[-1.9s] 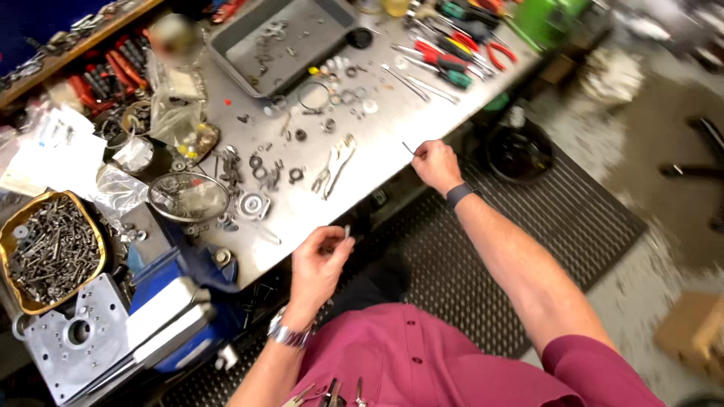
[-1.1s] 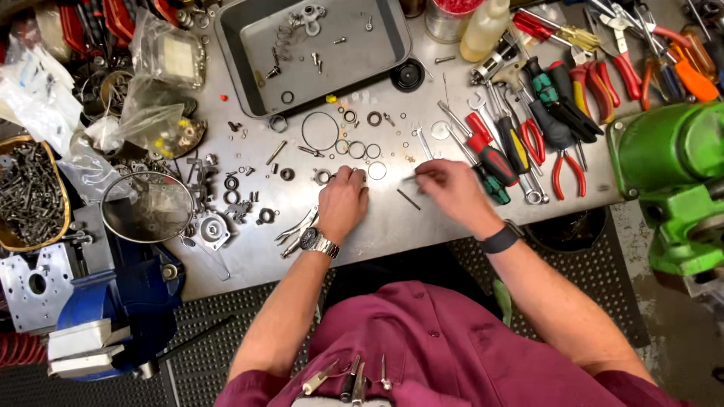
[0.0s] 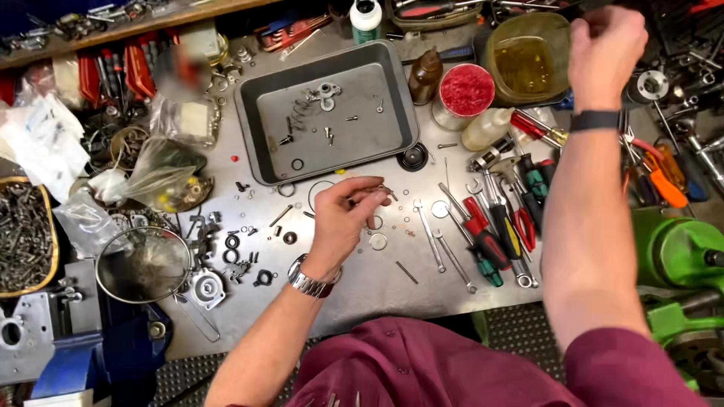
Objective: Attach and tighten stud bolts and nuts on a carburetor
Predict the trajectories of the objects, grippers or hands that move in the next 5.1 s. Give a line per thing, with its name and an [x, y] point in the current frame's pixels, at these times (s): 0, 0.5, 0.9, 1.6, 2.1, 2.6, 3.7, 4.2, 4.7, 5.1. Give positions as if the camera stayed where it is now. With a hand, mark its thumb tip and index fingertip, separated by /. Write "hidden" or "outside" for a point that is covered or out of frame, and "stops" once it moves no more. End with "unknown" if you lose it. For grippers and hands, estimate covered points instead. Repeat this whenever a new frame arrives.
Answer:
threaded steel stud bolt: hidden hidden [532, 189] [502, 161] [370, 195] [326, 249] [335, 275] [335, 278] [334, 273] [324, 271]
tiny O-ring: [388, 191] hidden hidden [446, 75] [343, 195] [305, 252] [317, 280] [318, 280] [319, 274] [308, 271]
left hand: [384, 195]/[382, 184] [456, 19]/[470, 22] [449, 23]/[454, 25] [442, 77]/[443, 60] [342, 203]/[341, 185] [310, 256]/[295, 239] [321, 286]/[315, 268] [323, 287]/[312, 272] [319, 284]/[315, 266] [310, 281]/[306, 263]
right hand: [581, 24]/[576, 26] [510, 166]/[510, 163] [536, 196]/[538, 191] [509, 168]/[512, 162] [391, 198]/[391, 186] [346, 250]/[344, 239] [352, 274]/[348, 264] [355, 281]/[351, 270] [351, 277]/[346, 265] [342, 277]/[338, 264]

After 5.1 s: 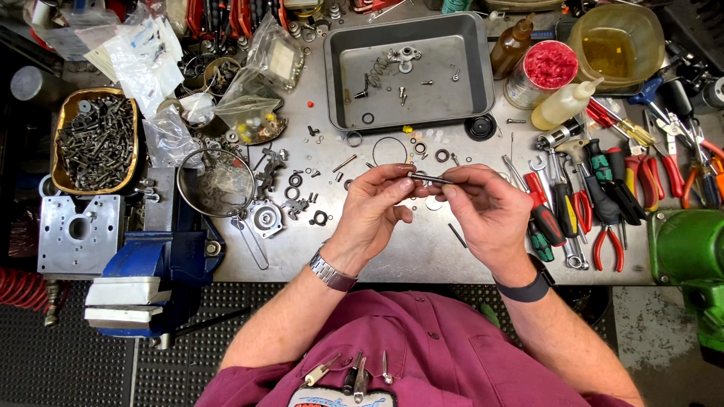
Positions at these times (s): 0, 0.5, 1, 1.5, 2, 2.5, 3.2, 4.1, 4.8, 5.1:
threaded steel stud bolt: [430, 179] [423, 177] [420, 173] [414, 173] [421, 175] [411, 171] [412, 178] [420, 176] [412, 180] [441, 198]
left hand: [411, 184]/[413, 169] [408, 183]/[406, 169] [409, 180]/[405, 167] [408, 180]/[404, 168] [410, 180]/[406, 168] [405, 178]/[402, 166] [401, 179]/[404, 178] [399, 178]/[402, 177] [398, 186]/[400, 184] [421, 202]/[423, 199]
right hand: [448, 186]/[449, 175] [439, 173]/[433, 180] [431, 175]/[430, 169] [422, 177]/[420, 167] [436, 159]/[426, 191] [423, 169]/[420, 175] [427, 171]/[423, 184] [406, 187]/[408, 166] [412, 186]/[408, 177] [430, 206]/[430, 192]

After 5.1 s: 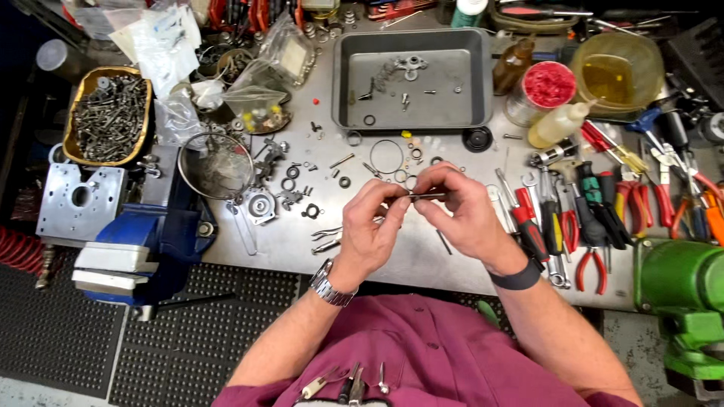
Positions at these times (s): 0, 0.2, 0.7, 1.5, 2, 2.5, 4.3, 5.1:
threaded steel stud bolt: [424, 196] [423, 213] [385, 305] outside outside outside outside outside
green rag: [488, 312] [473, 342] [451, 386] outside outside stops
left hand: [404, 197]/[407, 194] [413, 215]/[416, 213] [364, 306]/[368, 301] outside outside outside outside outside
right hand: [414, 203]/[415, 190] [426, 216]/[425, 210] [445, 375]/[465, 394] outside outside outside outside outside

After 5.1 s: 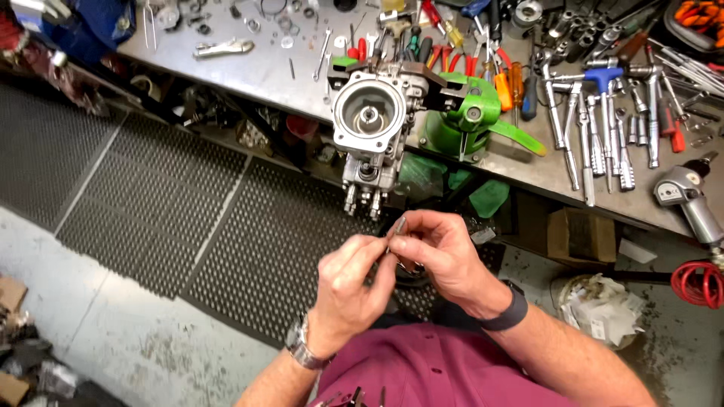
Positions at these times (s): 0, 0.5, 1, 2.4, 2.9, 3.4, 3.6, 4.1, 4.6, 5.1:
threaded steel stud bolt: [396, 233] [385, 217] [374, 161] hidden hidden [396, 154] stops
left hand: [390, 253]/[391, 243] [370, 227]/[375, 223] [373, 166]/[374, 161] [383, 166]/[380, 162] [388, 163]/[384, 163] [387, 161]/[384, 161] [387, 163]/[385, 162] [388, 165]/[385, 171] [390, 167]/[388, 176] [389, 161]/[386, 165]
right hand: [391, 244]/[393, 242] [391, 226]/[386, 211] [399, 159]/[381, 156] [393, 153]/[389, 153] [396, 148]/[389, 150] [400, 135]/[417, 126] [405, 122]/[421, 110] [401, 132]/[423, 121] [399, 132]/[422, 123] [401, 139]/[416, 128]

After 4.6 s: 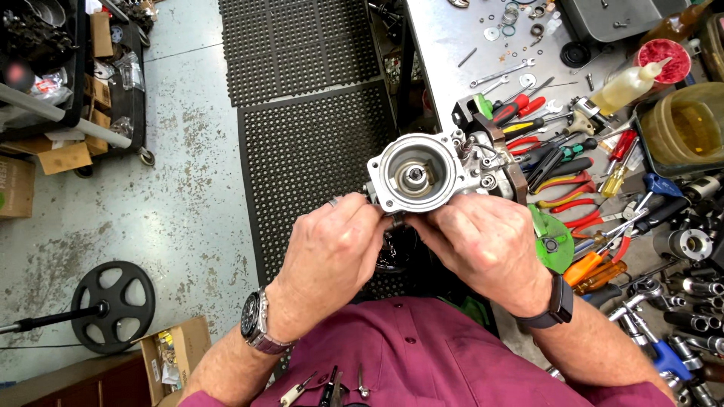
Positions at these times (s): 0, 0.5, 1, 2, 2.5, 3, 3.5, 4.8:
green rag: hidden hidden hidden [373, 347] [363, 340] [351, 353] [362, 358] [423, 384]
left hand: [383, 222]/[377, 226] [386, 218]/[382, 218] [393, 231]/[372, 214] [380, 335]/[366, 333] [382, 340]/[354, 352] [373, 334]/[357, 339] [376, 345]/[363, 347] [333, 246]/[356, 244]
right hand: [417, 211]/[438, 227] [412, 216]/[430, 225] [423, 310]/[441, 309] [361, 352]/[362, 349] [367, 347]/[355, 358] [348, 352]/[357, 334] [349, 354]/[350, 338] [436, 354]/[445, 372]

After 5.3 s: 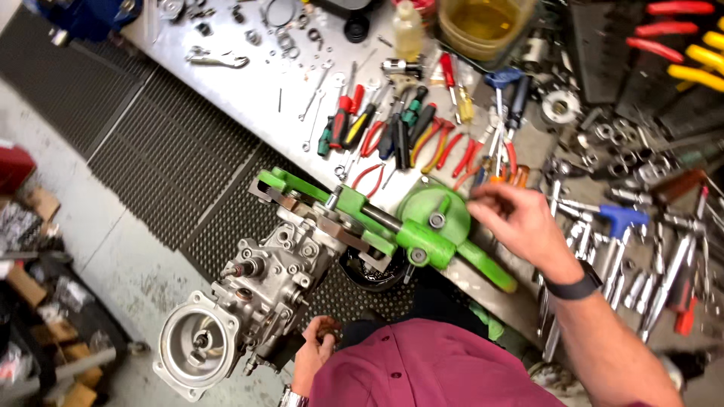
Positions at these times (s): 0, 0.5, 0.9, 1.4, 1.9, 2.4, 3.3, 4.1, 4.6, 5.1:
red and black screwdriver: [340, 121] [340, 121] [334, 133] [316, 95] [417, 348] outside outside outside outside outside
left hand: [329, 338]/[336, 326] [323, 369]/[328, 358] [324, 388]/[325, 377] [314, 401]/[320, 392] outside/[278, 401] outside outside outside outside outside
right hand: [469, 209]/[470, 197] [354, 130]/[361, 136] [328, 120]/[330, 117] [333, 96]/[335, 90] [399, 389]/[406, 371] outside outside outside outside outside

